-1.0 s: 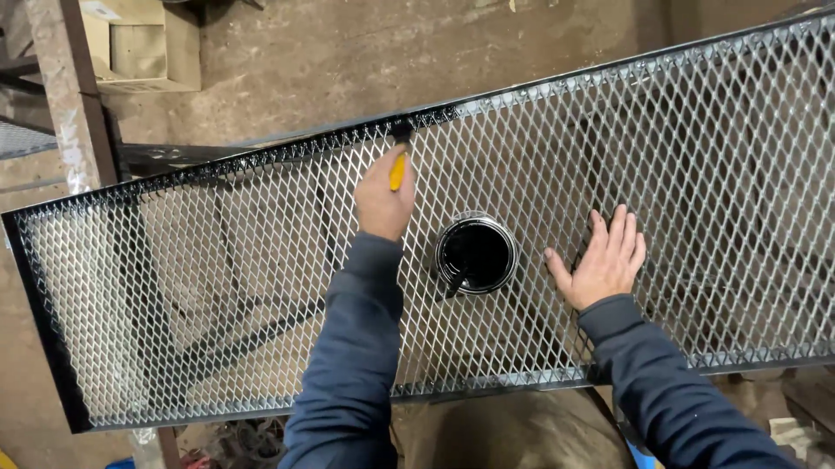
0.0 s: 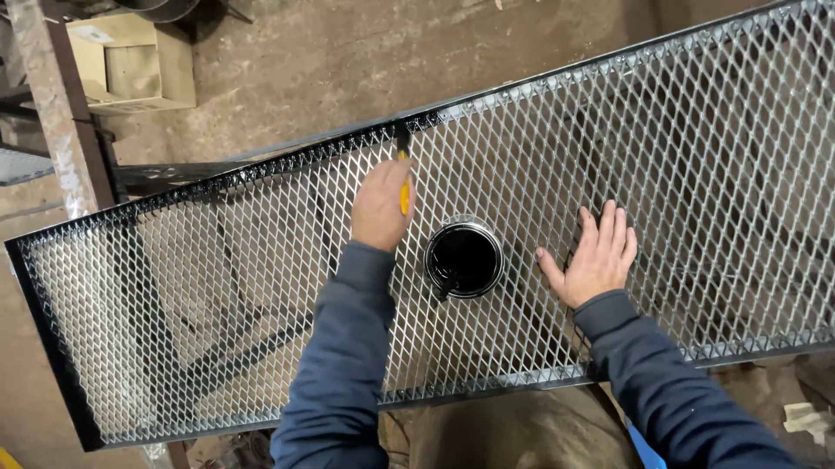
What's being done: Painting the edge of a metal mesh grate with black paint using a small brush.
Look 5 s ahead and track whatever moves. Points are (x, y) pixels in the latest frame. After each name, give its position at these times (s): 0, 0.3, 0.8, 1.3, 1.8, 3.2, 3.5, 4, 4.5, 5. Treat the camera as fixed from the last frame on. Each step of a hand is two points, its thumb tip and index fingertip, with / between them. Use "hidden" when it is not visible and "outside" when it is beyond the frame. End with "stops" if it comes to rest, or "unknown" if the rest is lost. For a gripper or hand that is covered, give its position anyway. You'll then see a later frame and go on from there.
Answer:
small paintbrush with yellow handle: (403, 168) (396, 154) (421, 145) (422, 144) (415, 136) (415, 141) (389, 149) (406, 166) (385, 152) (382, 163)
left hand: (410, 183)/(407, 161) (404, 156)/(400, 143) (416, 164)/(424, 138) (430, 148)/(427, 135) (422, 137)/(419, 127) (419, 142)/(420, 131) (394, 145)/(388, 131) (411, 172)/(407, 150) (387, 159)/(382, 138) (387, 168)/(382, 147)

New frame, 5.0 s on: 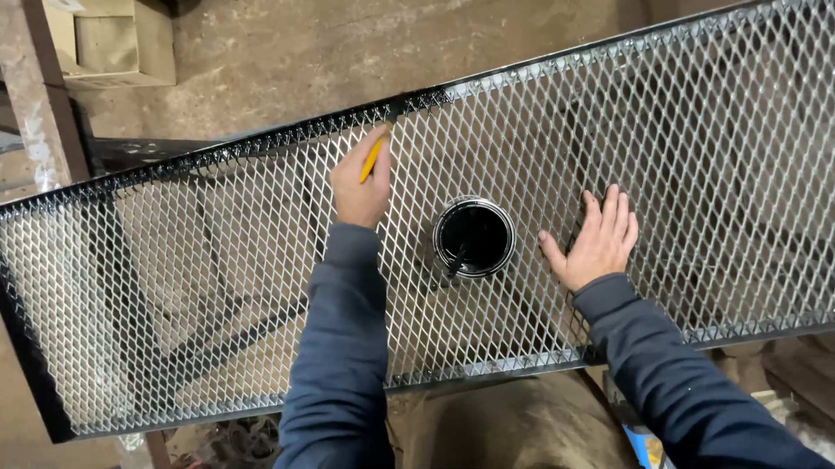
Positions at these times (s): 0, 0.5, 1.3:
small paintbrush with yellow handle: (380, 142) (403, 124) (293, 155)
left hand: (385, 147)/(381, 126) (399, 126)/(405, 112) (294, 144)/(287, 143)

